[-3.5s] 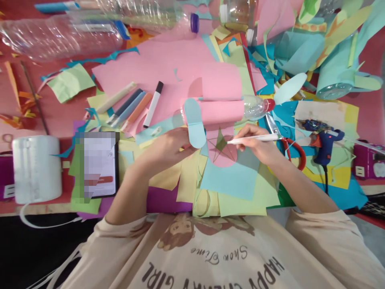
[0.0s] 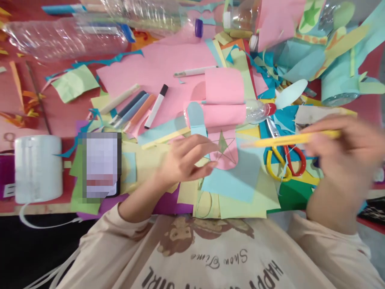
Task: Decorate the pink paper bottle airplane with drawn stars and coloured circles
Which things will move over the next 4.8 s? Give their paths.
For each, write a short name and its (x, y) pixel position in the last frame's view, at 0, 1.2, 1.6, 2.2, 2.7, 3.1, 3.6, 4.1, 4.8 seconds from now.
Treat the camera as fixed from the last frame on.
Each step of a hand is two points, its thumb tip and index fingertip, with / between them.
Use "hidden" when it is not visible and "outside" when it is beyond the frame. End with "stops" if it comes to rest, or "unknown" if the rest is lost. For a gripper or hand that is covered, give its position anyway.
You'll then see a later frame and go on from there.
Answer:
pink paper bottle airplane: (224, 115) (223, 106) stops
yellow marker: (292, 140) (252, 139) (247, 146) (244, 150) (245, 149) (247, 145) (246, 148) (246, 147) (247, 144)
left hand: (215, 162)/(217, 146) (206, 143)/(213, 135) (218, 154)/(223, 137) (218, 152)/(222, 136) (217, 152)/(221, 135) (218, 154)/(220, 132) stops
right hand: (290, 137)/(286, 139) (245, 135)/(239, 139) (232, 146)/(231, 146) (229, 152)/(230, 154) (230, 151)/(232, 154) (234, 147)/(235, 147) (233, 152)/(236, 154) (233, 151)/(237, 154) (233, 143)/(236, 146)

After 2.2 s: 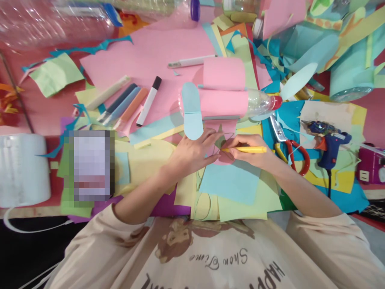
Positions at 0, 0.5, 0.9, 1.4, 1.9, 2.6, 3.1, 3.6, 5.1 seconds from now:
right hand: (229, 152)/(230, 154) (230, 151)/(232, 153) (234, 147)/(235, 147) (233, 152)/(236, 154) (233, 151)/(237, 154) (233, 143)/(237, 146) (234, 152)/(236, 153) (234, 151)/(236, 152) (233, 147)/(235, 149)

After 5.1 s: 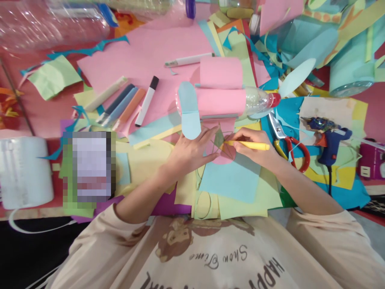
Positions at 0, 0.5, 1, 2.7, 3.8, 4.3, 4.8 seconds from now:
yellow marker: (247, 144) (247, 145) (248, 144) (255, 129) (250, 147) (248, 159) (249, 160)
left hand: (217, 151)/(217, 127) (217, 151)/(217, 127) (217, 151)/(217, 127) (187, 141)/(190, 142) (222, 157)/(222, 152) (222, 160)/(224, 155) (224, 165)/(229, 155)
right hand: (232, 145)/(234, 147) (233, 147)/(235, 150) (233, 144)/(236, 150) (255, 119)/(253, 129) (240, 151)/(237, 146) (242, 161)/(232, 157) (244, 163)/(237, 160)

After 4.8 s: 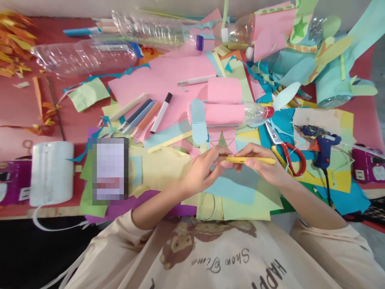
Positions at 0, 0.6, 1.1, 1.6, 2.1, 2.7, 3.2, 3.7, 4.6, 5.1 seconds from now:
yellow marker: (249, 160) (279, 92) stops
light blue marker: (137, 114) (137, 114) (137, 114) (142, 108) (190, 129) (243, 153) (248, 148) (245, 152) stops
left hand: (227, 164)/(232, 156) (185, 130)/(196, 123) (169, 102)/(170, 87) (136, 127)/(137, 120) unknown
right hand: (244, 162)/(238, 160) (291, 117)/(306, 87) (267, 134)/(261, 126) (251, 140)/(245, 134) (239, 155)/(234, 150) (233, 152)/(219, 145) (232, 150)/(234, 151) (230, 156)/(235, 159) stops

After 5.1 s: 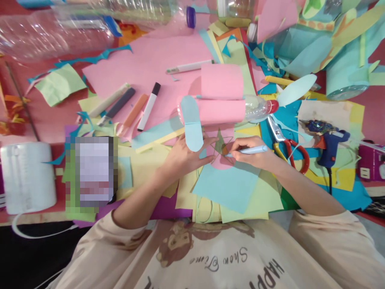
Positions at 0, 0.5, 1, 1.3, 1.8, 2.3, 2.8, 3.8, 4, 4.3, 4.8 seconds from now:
light blue marker: (248, 151) (248, 149) (254, 143) (250, 145) (250, 149) (250, 146) (250, 149) (255, 143) (252, 145) (252, 148) (250, 148)
left hand: (212, 154)/(215, 140) (212, 154)/(216, 140) (215, 159)/(217, 137) (216, 159)/(216, 131) stops
right hand: (231, 155)/(235, 159) (232, 152)/(236, 156) (237, 141)/(238, 144) (233, 146)/(239, 151) (232, 152)/(240, 157) (234, 147)/(238, 151) (234, 150)/(241, 156) (237, 142)/(240, 148) (235, 144)/(238, 149) (236, 148)/(241, 154) (234, 149)/(240, 154)

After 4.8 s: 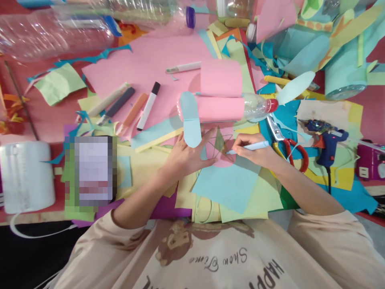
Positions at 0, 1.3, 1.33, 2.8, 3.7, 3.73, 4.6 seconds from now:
light blue marker: (249, 148) (250, 146) (250, 146) (250, 149) (255, 143) (255, 142) (243, 149)
right hand: (233, 148)/(239, 154) (236, 148)/(239, 154) (236, 148)/(240, 154) (237, 152)/(244, 157) (240, 136)/(233, 138) (242, 134)/(232, 133) (227, 149)/(230, 149)

